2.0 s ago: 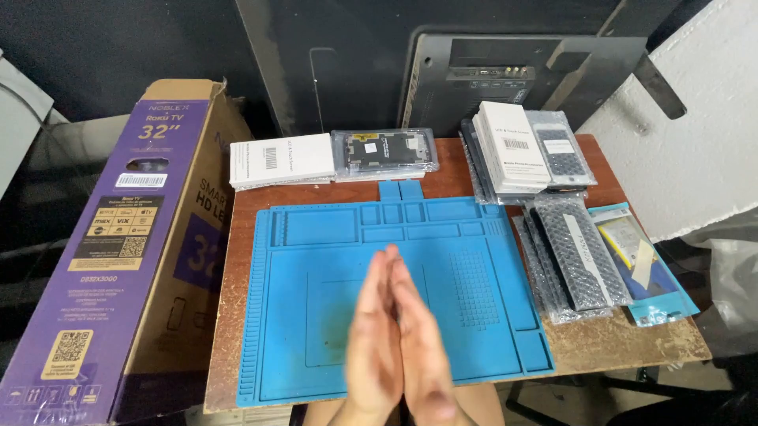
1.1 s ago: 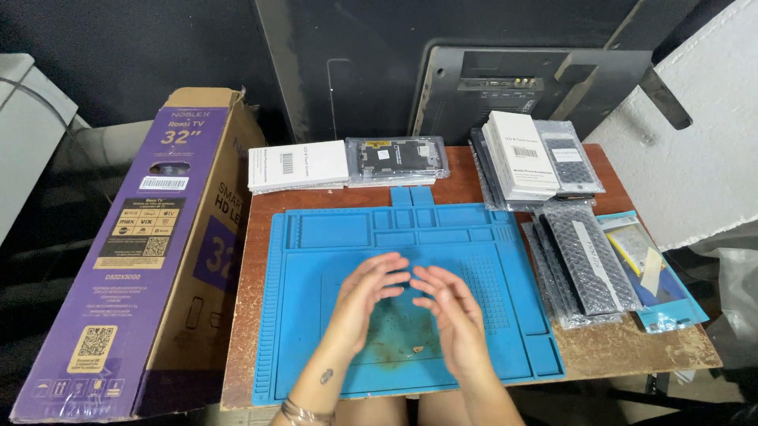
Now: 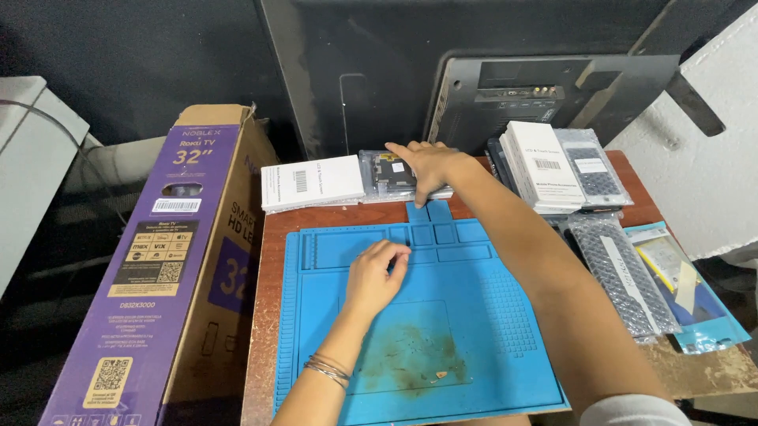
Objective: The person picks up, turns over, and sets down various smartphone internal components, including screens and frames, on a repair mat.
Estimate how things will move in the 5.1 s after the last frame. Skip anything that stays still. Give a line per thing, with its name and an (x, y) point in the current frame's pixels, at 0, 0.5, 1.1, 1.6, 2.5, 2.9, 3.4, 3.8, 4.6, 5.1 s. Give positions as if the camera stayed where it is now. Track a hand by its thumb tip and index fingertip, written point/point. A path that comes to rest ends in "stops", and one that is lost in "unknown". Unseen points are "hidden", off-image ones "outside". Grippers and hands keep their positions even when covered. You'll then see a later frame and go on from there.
black phone frame with yellow tape: (400, 172) (397, 171) (435, 173) (436, 324) (453, 265) (439, 255) (435, 253) (443, 271) (441, 282) (436, 288)
clear plastic sleeve: (400, 174) (397, 174) (435, 177) (436, 326) (453, 265) (439, 255) (437, 251) (446, 270) (444, 282) (439, 287)
stack of bagged phone screens: (397, 194) (392, 194) (432, 200) (432, 361) (452, 323) stops
left hand: (403, 256)/(409, 255) (402, 256)/(407, 255) (401, 259)/(405, 258) (389, 247)/(394, 243) (399, 273)/(395, 270) (389, 257)/(396, 247) (377, 252)/(381, 247) (387, 267)/(376, 280) (388, 271)/(365, 286) (386, 273)/(363, 288)
right hand: (421, 210)/(391, 144) (425, 203)/(390, 149) (455, 209)/(421, 144) (470, 350)/(421, 287) (455, 302)/(457, 234) (444, 275)/(441, 221) (460, 268)/(507, 203) (503, 264)/(509, 266) (495, 283)/(503, 293) (492, 290)/(501, 303)

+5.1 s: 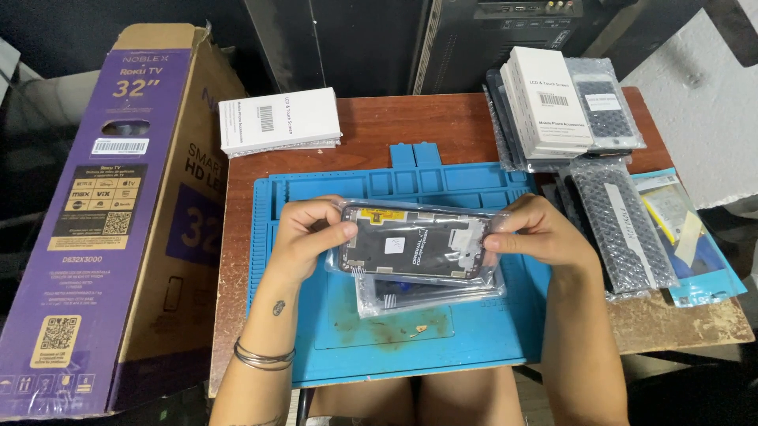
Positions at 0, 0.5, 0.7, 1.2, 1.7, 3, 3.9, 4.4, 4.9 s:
black phone frame with yellow tape: (415, 244) (416, 244) (416, 243) (413, 239) (411, 235) (306, 197) (388, 182) (421, 201) (436, 210)
clear plastic sleeve: (418, 243) (420, 243) (420, 243) (421, 238) (415, 237) (465, 181) (419, 255) (439, 267) (439, 267)
left hand: (358, 227)/(332, 243) (360, 227)/(334, 243) (356, 226)/(334, 242) (357, 220)/(341, 238) (355, 219)/(345, 229) (231, 193)/(238, 188) (319, 197)/(317, 190) (355, 212)/(351, 198) (376, 223)/(369, 198)
right hand: (480, 245)/(489, 260) (481, 246)/(490, 262) (482, 246)/(489, 262) (484, 245)/(486, 257) (484, 245)/(487, 256) (537, 167)/(536, 158) (469, 234)/(469, 203) (466, 228)/(464, 195) (481, 221)/(496, 158)

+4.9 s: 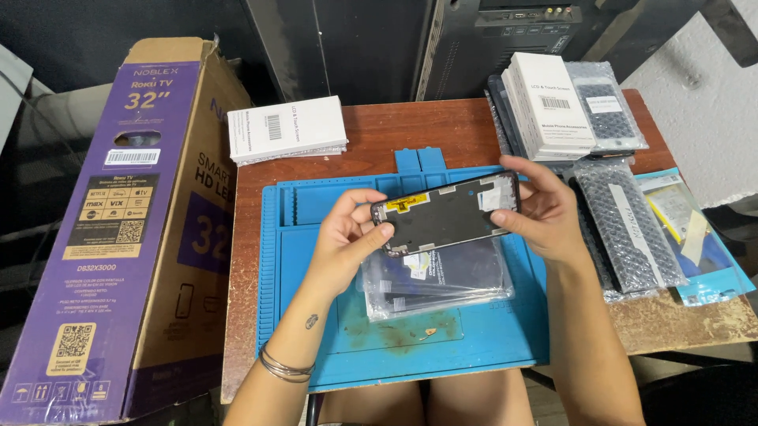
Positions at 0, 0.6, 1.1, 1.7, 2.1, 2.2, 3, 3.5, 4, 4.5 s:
black phone frame with yellow tape: (445, 213) (469, 229) (457, 227) (437, 250) (460, 227) (467, 223) (480, 208) (470, 217) (462, 216) (463, 219)
left hand: (387, 226)/(379, 202) (415, 279)/(419, 247) (429, 276)/(422, 226) (417, 247)/(418, 242) (451, 221)/(445, 221) (464, 215)/(464, 209) (462, 178)/(461, 190) (457, 206)/(447, 191) (452, 206)/(456, 210) (453, 219)/(460, 222)
right hand: (489, 223)/(503, 161) (481, 239)/(489, 182) (476, 233)/(475, 191) (436, 259)/(448, 247) (464, 249)/(471, 240) (471, 244)/(478, 233) (474, 227)/(487, 225) (472, 227)/(479, 209) (464, 230)/(470, 209) (465, 231)/(476, 200)

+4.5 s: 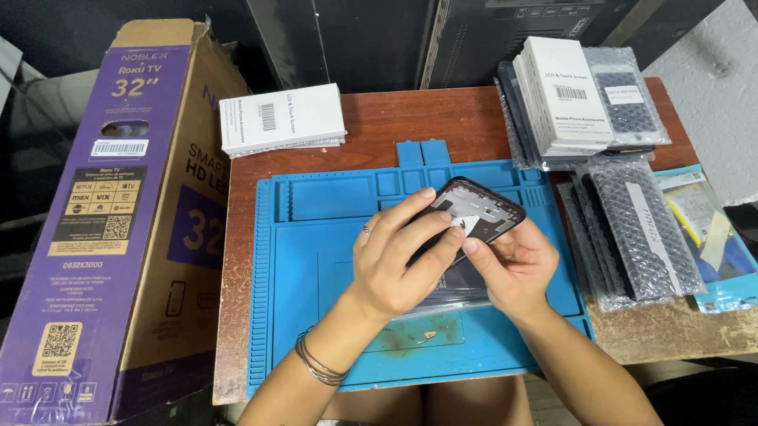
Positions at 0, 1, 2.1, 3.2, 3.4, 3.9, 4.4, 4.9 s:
black phone frame with yellow tape: (465, 226) (465, 224) (467, 228) (463, 247) (462, 251) (449, 245) (423, 229) (405, 236)
left hand: (454, 230)/(461, 232) (454, 233)/(460, 235) (454, 234)/(460, 244) (446, 243)/(447, 259) (441, 243)/(442, 259) (452, 228)/(437, 222) (415, 191)/(402, 188) (375, 202)/(384, 211)
right hand: (467, 237)/(480, 204) (468, 239)/(482, 202) (473, 243)/(484, 211) (471, 259)/(485, 249) (472, 262)/(488, 250) (469, 264)/(476, 252) (453, 243)/(450, 219) (435, 248)/(428, 226)

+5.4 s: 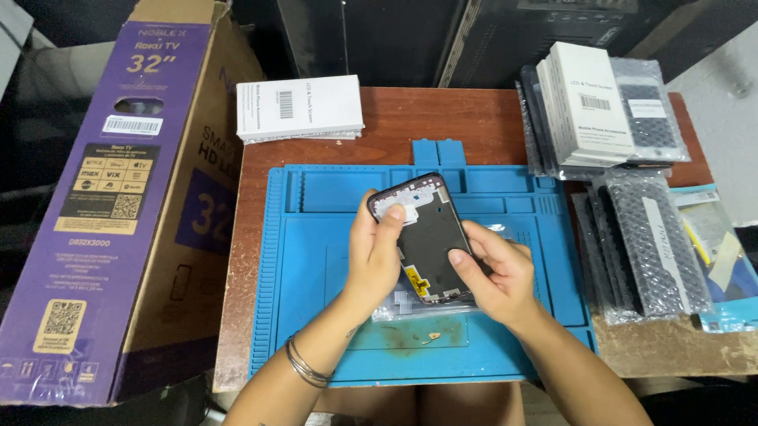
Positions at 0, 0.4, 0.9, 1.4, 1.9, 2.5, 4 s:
black phone frame with yellow tape: (426, 238) (423, 243) (428, 240) (429, 238) (426, 239) (426, 239) (409, 231)
left hand: (404, 203)/(403, 220) (423, 210)/(407, 220) (399, 200)/(408, 216) (404, 214)/(404, 216) (413, 218)/(406, 217) (410, 218)/(408, 218) (376, 189)/(382, 206)
right hand: (453, 251)/(448, 230) (448, 257)/(441, 231) (451, 253)/(444, 227) (455, 253)/(446, 227) (456, 259)/(452, 231) (456, 259)/(452, 232) (442, 277)/(436, 222)

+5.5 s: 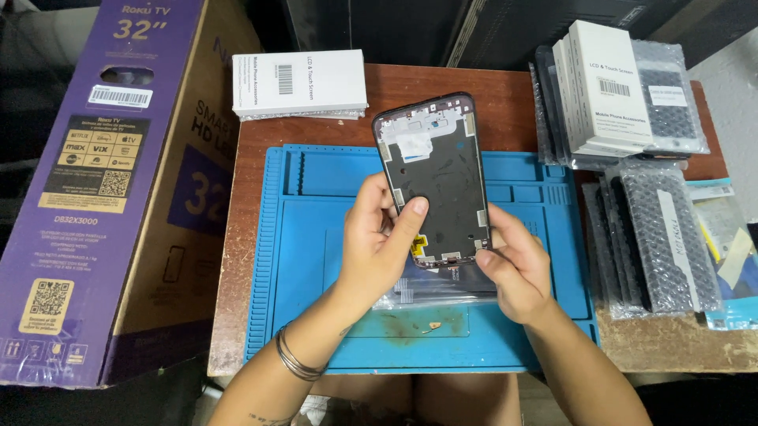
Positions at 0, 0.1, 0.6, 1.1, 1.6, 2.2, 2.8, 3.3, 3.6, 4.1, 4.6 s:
black phone frame with yellow tape: (435, 181) (434, 180) (435, 181) (434, 178) (436, 182) (448, 193) (454, 190) (455, 189) (456, 184) (458, 185) (460, 190)
left hand: (418, 200)/(413, 185) (418, 201)/(411, 187) (421, 202)/(414, 188) (420, 194)/(415, 180) (407, 198)/(415, 172) (417, 221)/(425, 197) (415, 207)/(383, 165) (463, 257)/(440, 170) (410, 217)/(437, 180) (400, 204)/(422, 175) (404, 206)/(426, 180)
right hand: (484, 253)/(476, 202) (487, 250)/(477, 202) (485, 250)/(476, 197) (484, 245)/(473, 192) (484, 254)/(473, 198) (478, 266)/(469, 221) (480, 251)/(485, 229) (412, 298)/(446, 226) (429, 268)/(444, 232) (441, 260)/(456, 239) (451, 264)/(480, 229)

